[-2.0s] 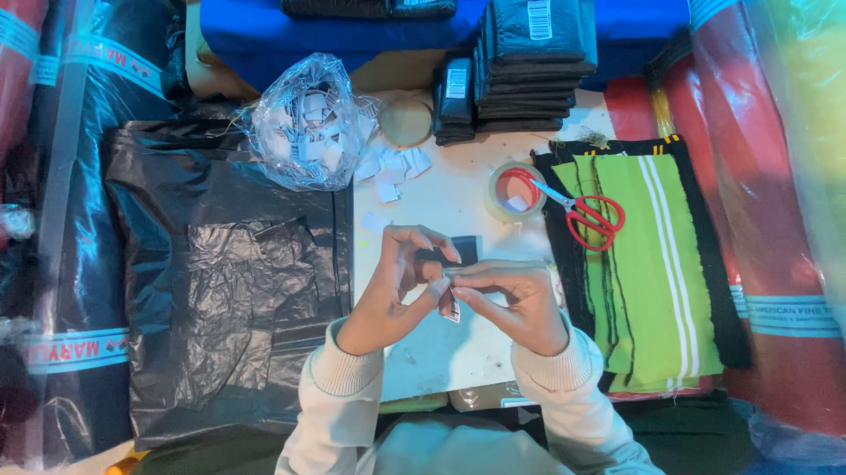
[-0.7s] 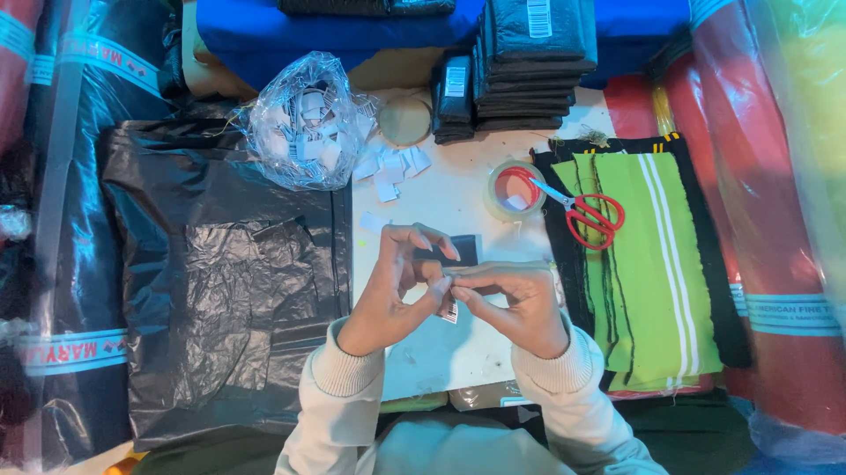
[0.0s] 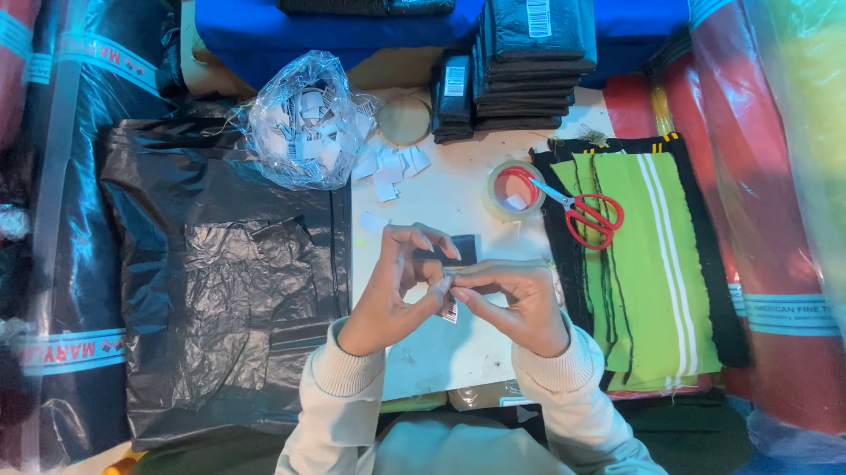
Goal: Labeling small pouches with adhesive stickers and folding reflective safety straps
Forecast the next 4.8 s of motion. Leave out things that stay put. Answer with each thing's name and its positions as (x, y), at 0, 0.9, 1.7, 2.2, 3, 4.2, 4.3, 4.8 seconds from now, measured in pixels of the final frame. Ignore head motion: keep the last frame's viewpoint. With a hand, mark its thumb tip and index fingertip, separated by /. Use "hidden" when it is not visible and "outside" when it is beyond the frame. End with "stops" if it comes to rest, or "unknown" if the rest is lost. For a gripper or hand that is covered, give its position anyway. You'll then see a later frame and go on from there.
white barcode sticker: (448, 302) (457, 281) (454, 263) hidden hidden hidden hidden hidden
white barcode sticker: hidden hidden hidden hidden hidden (305, 125) (302, 127) (322, 143)
left hand: (440, 285)/(429, 251) (445, 262)/(419, 222) (445, 252)/(444, 253) (315, 164)/(313, 143) (294, 142)/(292, 117) (311, 140)/(302, 136) (313, 141)/(288, 126) (320, 144)/(288, 116)
right hand: (455, 292)/(453, 286) (468, 268)/(467, 260) (448, 272)/(489, 249) (493, 262)/(497, 264) stops

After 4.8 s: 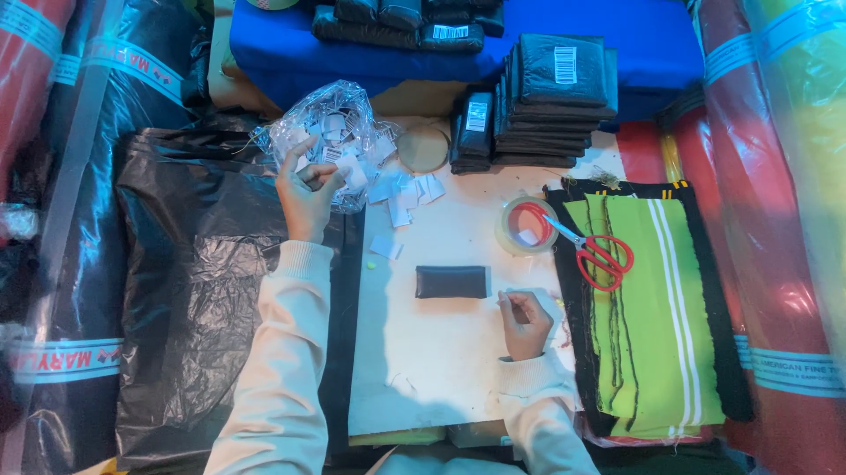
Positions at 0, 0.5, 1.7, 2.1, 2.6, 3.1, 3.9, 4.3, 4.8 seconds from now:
white barcode sticker: (346, 168) (378, 205) (487, 270) (486, 269) (479, 269) (463, 281) (470, 299) (445, 301) (466, 315)
white sticker backing paper: hidden hidden hidden hidden hidden hidden (490, 283) (507, 319) (505, 334)
left hand: (345, 169)/(316, 139) (381, 199)/(358, 171) (471, 306)/(477, 295) (475, 310)/(479, 304) (474, 307)/(477, 303) (462, 298)/(468, 298) (450, 316)/(452, 314) (431, 323)/(434, 324) (451, 337)/(452, 336)
right hand: (502, 293)/(505, 299) (503, 293)/(505, 297) (502, 284)/(502, 284) (500, 282)/(501, 284) (494, 279)/(494, 278) (474, 292)/(477, 278) (504, 272)/(496, 282) (505, 311)/(509, 299) (490, 310)/(473, 267)

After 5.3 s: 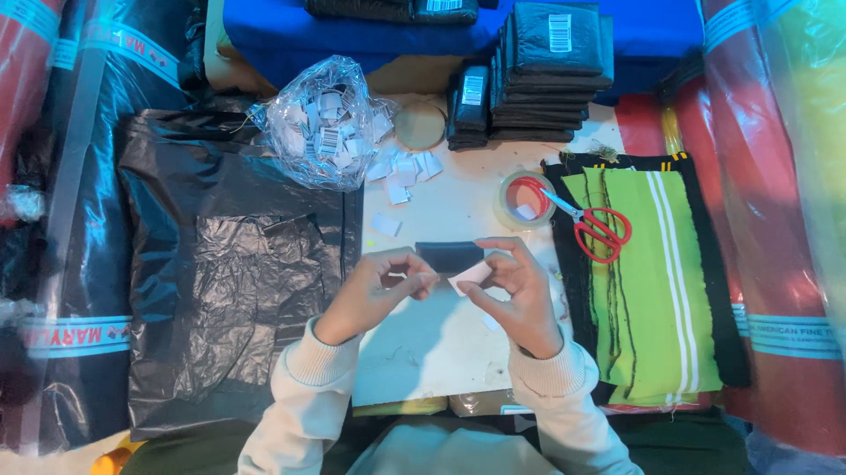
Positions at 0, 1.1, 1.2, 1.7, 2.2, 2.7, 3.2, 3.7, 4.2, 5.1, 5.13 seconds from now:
white barcode sticker: (471, 277) (474, 307) (480, 301) (482, 264) (466, 275) (492, 276) (463, 268) (452, 263) stops
left hand: (425, 275)/(434, 282) (444, 309)/(449, 318) (438, 297)/(452, 306) (364, 280)/(374, 236) (417, 300)/(407, 270) (431, 280)/(431, 243) (452, 288)/(439, 247) (452, 281)/(438, 248) (450, 281)/(437, 249) (451, 282)/(425, 230) (451, 282)/(426, 230)
right hand: (460, 287)/(476, 245) (465, 319)/(456, 285) (469, 313)/(462, 279) (474, 277)/(482, 246) (466, 281)/(470, 257) (482, 284)/(504, 242) (470, 265)/(475, 243) (460, 262)/(463, 236) stops

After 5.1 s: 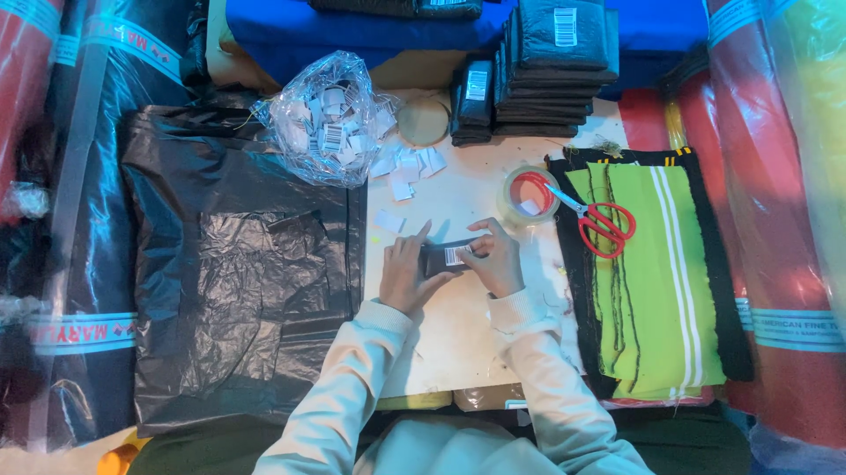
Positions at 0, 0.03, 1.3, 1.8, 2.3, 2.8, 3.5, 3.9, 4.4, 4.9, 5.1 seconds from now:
small black pouch: (452, 257) (452, 257) (456, 256) (457, 254) (462, 253) (461, 254) (469, 85) (480, 74) stops
white barcode sticker: (457, 256) (457, 256) (460, 255) (457, 255) (458, 255) (458, 255) (464, 73) (480, 71) stops
left hand: (455, 275)/(429, 223) (455, 275)/(429, 223) (453, 274)/(427, 226) (451, 274)/(431, 227) (459, 277)/(468, 244) (442, 286)/(445, 249) (480, 106)/(456, 80) (493, 109)/(486, 79) (486, 280)/(498, 254) (429, 192)/(431, 181) (427, 186)/(428, 176)
right hand: (460, 255)/(468, 230) (459, 255)/(468, 231) (454, 273)/(478, 239) (436, 290)/(434, 260) (452, 275)/(467, 247) (464, 269)/(491, 242) (464, 271)/(476, 254) (460, 283)/(461, 277) (516, 324)/(509, 316) (540, 311)/(528, 315) (530, 302)/(518, 309)

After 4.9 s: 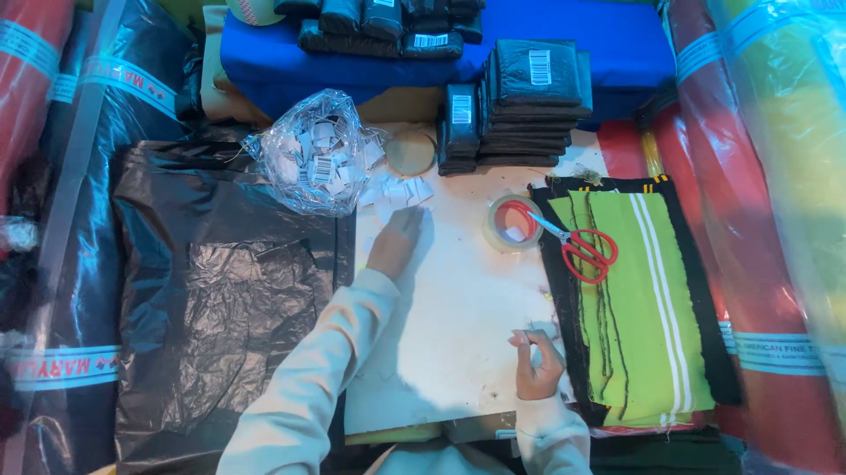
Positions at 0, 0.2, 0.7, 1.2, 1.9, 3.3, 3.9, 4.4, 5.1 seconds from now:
red-handled scissors: (570, 240) (570, 240) (570, 240) (570, 240) (570, 240) (570, 240) (564, 240) (561, 236) (537, 195)
crumpled black plastic sheet: (246, 322) (246, 322) (246, 322) (255, 319) (257, 314) (236, 326) (211, 333) stops
left hand: (416, 220)/(419, 209) (414, 214)/(415, 204) (362, 267)/(342, 237) (306, 310)/(282, 284) (280, 308)/(266, 283) (323, 298)/(306, 265) (307, 296)/(289, 272) stops
right hand: (526, 337)/(514, 341) (515, 329)/(504, 335) (492, 306)/(485, 311) (491, 306)/(483, 312) (495, 307)/(486, 312) (511, 302)/(503, 306) (556, 279)/(591, 241) (549, 275)/(579, 246) (573, 220)/(577, 174)

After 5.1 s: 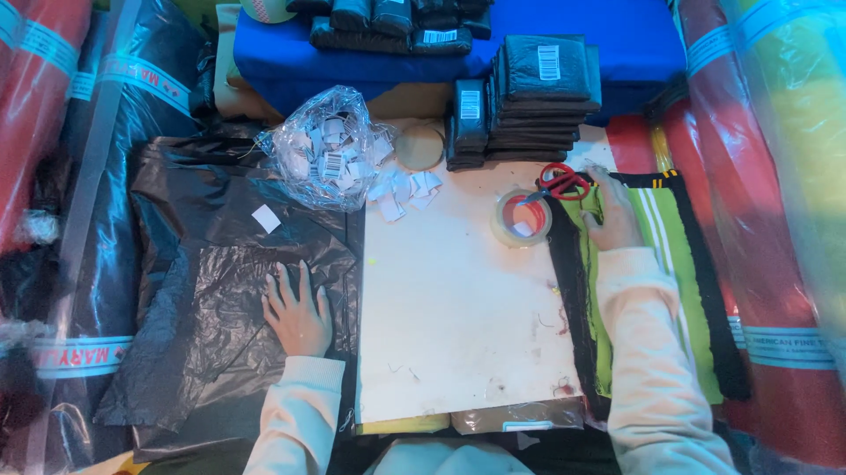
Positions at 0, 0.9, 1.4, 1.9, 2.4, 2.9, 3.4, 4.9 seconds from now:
crumpled black plastic sheet: (227, 325) (233, 324) (220, 320) (184, 296) (191, 279) (276, 291) (386, 299) (425, 301)
left hand: (320, 290)/(304, 266) (338, 295)/(326, 283) (309, 278)/(285, 276) (194, 258)/(199, 258) (249, 277)/(240, 267) (309, 325)/(307, 303) (315, 299)/(284, 277) (301, 277)/(281, 268)
right hand: (582, 215)/(586, 169) (648, 256)/(642, 255) (650, 257)/(652, 257) (342, 353)/(353, 337) (337, 345)/(330, 321) (366, 301)/(360, 289) (411, 283)/(424, 273) (451, 276)/(463, 280)

